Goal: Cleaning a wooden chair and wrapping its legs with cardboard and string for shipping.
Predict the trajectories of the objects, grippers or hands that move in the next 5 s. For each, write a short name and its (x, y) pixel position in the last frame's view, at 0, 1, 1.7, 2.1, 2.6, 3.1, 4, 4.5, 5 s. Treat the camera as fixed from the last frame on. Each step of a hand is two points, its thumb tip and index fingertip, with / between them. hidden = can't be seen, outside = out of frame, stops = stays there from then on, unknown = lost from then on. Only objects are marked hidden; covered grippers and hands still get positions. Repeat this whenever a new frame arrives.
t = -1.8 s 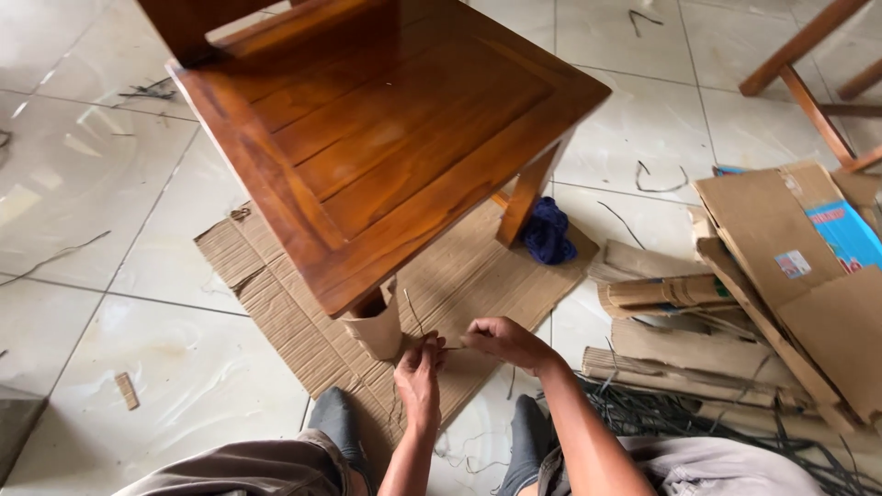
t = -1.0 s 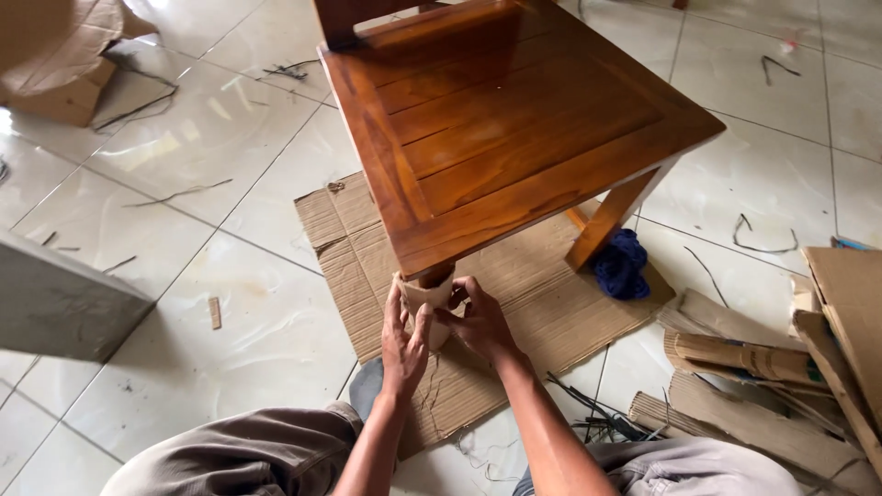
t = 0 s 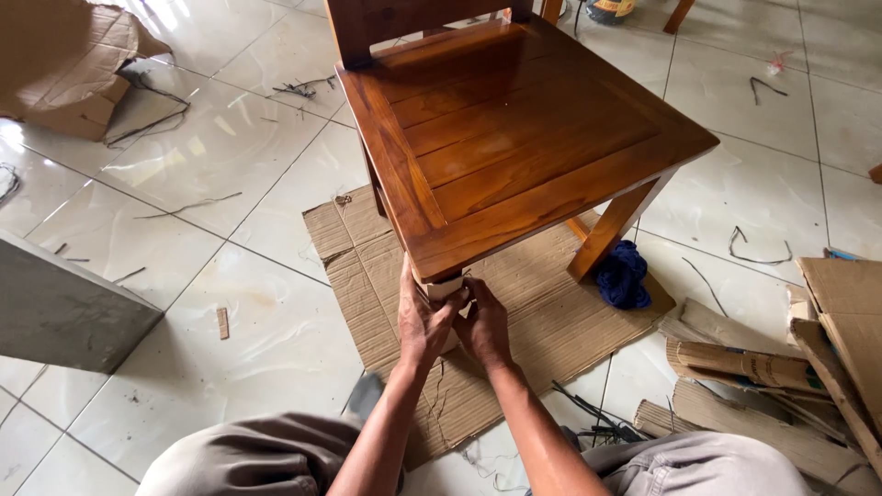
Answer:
brown cardboard sleeve: (442, 293) (452, 297) (436, 321) (443, 316) (444, 303) (443, 300) (438, 294) stops
black tying string: hidden hidden (386, 283) (392, 303) (408, 319) (418, 322) (438, 307) (447, 320) (444, 315)
left hand: (473, 291)/(414, 248) (458, 318)/(433, 251) (421, 261)/(430, 252) (423, 283)/(422, 286) (431, 304)/(432, 303) (438, 305)/(437, 307) (439, 312)/(439, 313) (445, 321)/(447, 316) (448, 326)/(446, 319)
right hand: (450, 305)/(455, 289) (475, 304)/(468, 281) (438, 311)/(448, 274) (434, 309)/(455, 271) (444, 309)/(471, 303) (449, 305)/(465, 297) (441, 323)/(443, 324) (439, 341)/(445, 346) (449, 315)/(449, 314)

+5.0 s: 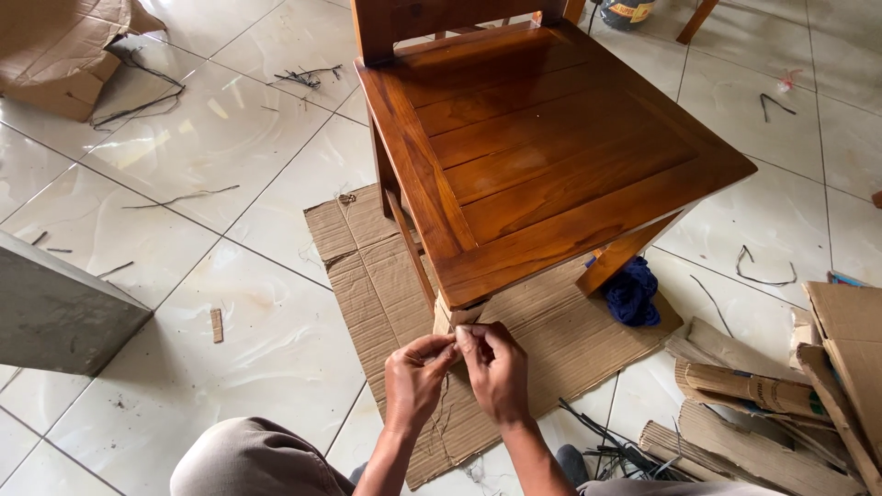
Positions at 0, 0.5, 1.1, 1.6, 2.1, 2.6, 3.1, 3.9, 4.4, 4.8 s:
left hand: (458, 349)/(456, 340) (451, 359)/(451, 350) (439, 351)/(436, 348) (439, 352)/(438, 343) (444, 342)/(441, 339) (431, 328)/(446, 329) (441, 335)/(448, 336) (438, 337)/(438, 325) (435, 330)/(439, 334) (431, 320)/(435, 323)

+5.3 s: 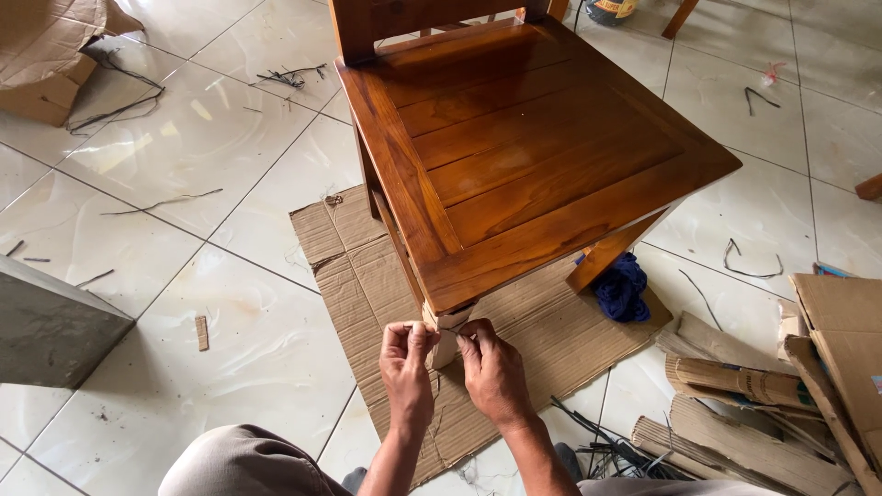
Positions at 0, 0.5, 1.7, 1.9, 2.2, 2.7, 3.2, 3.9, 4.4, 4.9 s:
left hand: (421, 327)/(426, 332) (416, 324)/(420, 329) (438, 348)/(436, 352) (441, 347)/(439, 353) (443, 348)/(444, 346) (436, 341)/(437, 329) stops
right hand: (461, 340)/(464, 336) (458, 342)/(462, 337) (451, 343)/(444, 335) stops

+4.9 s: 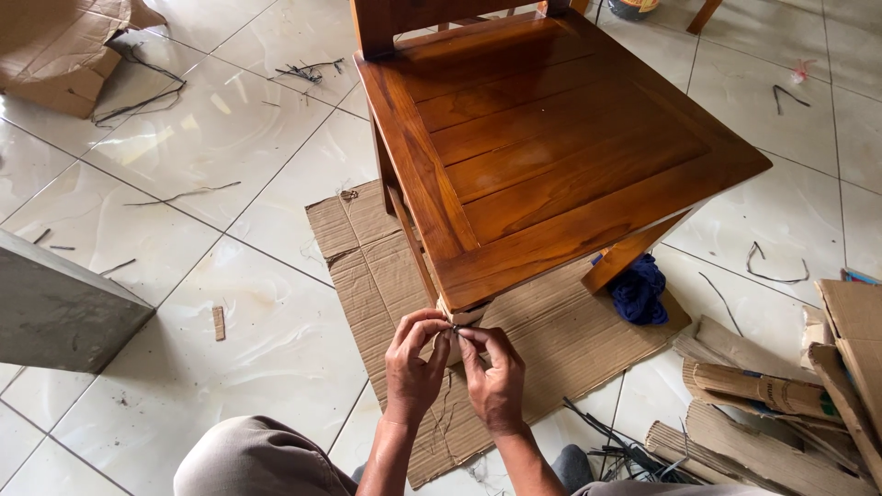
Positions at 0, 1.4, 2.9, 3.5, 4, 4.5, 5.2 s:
black tying string: hidden hidden hidden hidden (675, 456) (638, 435) (527, 390)
left hand: (447, 338)/(447, 329) (450, 337)/(455, 337) (486, 378)/(481, 385) (541, 451)/(533, 448) (542, 457)/(539, 456) (561, 430)/(552, 429) (490, 367)/(497, 370)
right hand: (461, 344)/(462, 333) (451, 363)/(455, 363) (506, 398)/(509, 399) (606, 461)/(619, 457) (652, 454)/(659, 460) (631, 413)/(636, 407) (532, 394)/(529, 401)

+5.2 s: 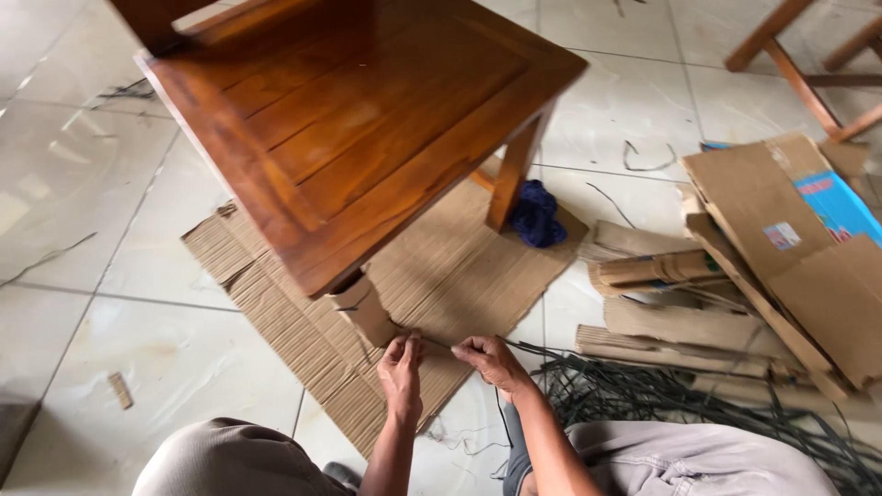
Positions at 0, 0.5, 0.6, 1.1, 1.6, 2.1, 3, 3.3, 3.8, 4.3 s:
black tying string: (452, 349) (443, 363) (430, 365) (421, 327) (383, 296) (397, 312) (381, 351) (384, 345) (381, 341) (380, 351)
left hand: (412, 339)/(421, 339) (378, 330)/(337, 310) (379, 327)/(339, 303) (337, 295)/(338, 279) (337, 317)/(335, 305) (354, 337)/(354, 340) (377, 345)/(384, 344) (377, 347)/(381, 343) (379, 348)/(376, 341) (366, 343)/(374, 347)
right hand: (457, 351)/(457, 358) (435, 301)/(433, 306) (409, 301)/(408, 302) (373, 285)/(375, 296) (382, 289)/(386, 302) (405, 319)/(405, 327) (385, 373)/(384, 369) (393, 337)/(392, 333) (383, 338)/(386, 338) (388, 360)/(390, 363)

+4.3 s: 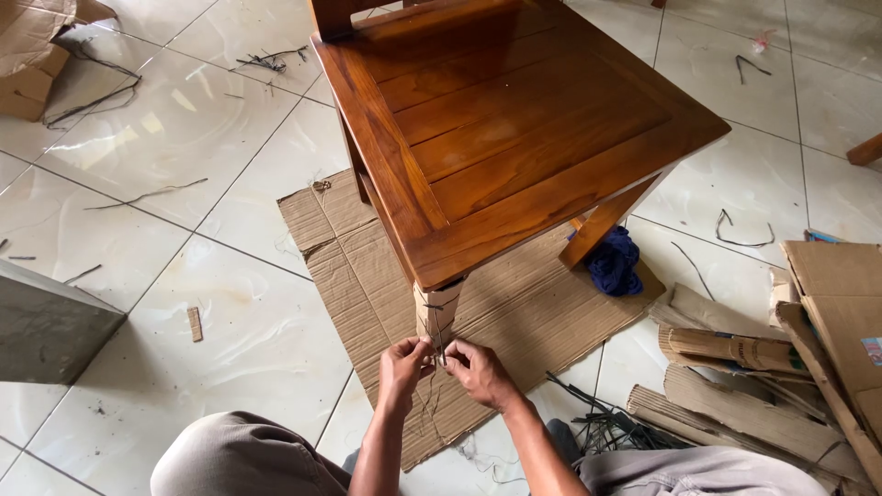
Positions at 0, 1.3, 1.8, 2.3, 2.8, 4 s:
black tying string: (440, 351) (438, 345) (438, 344) (438, 340) (435, 342) (433, 329)
left hand: (427, 340)/(433, 345) (429, 336)/(425, 352) (417, 333)/(435, 336) (412, 333)/(434, 341) (420, 343)/(422, 335) (403, 316)/(397, 310)
right hand: (447, 362)/(448, 365) (442, 350)/(438, 340) (439, 344)/(439, 342) (439, 346)/(436, 340) (435, 351)/(432, 345) (450, 346)/(447, 337)

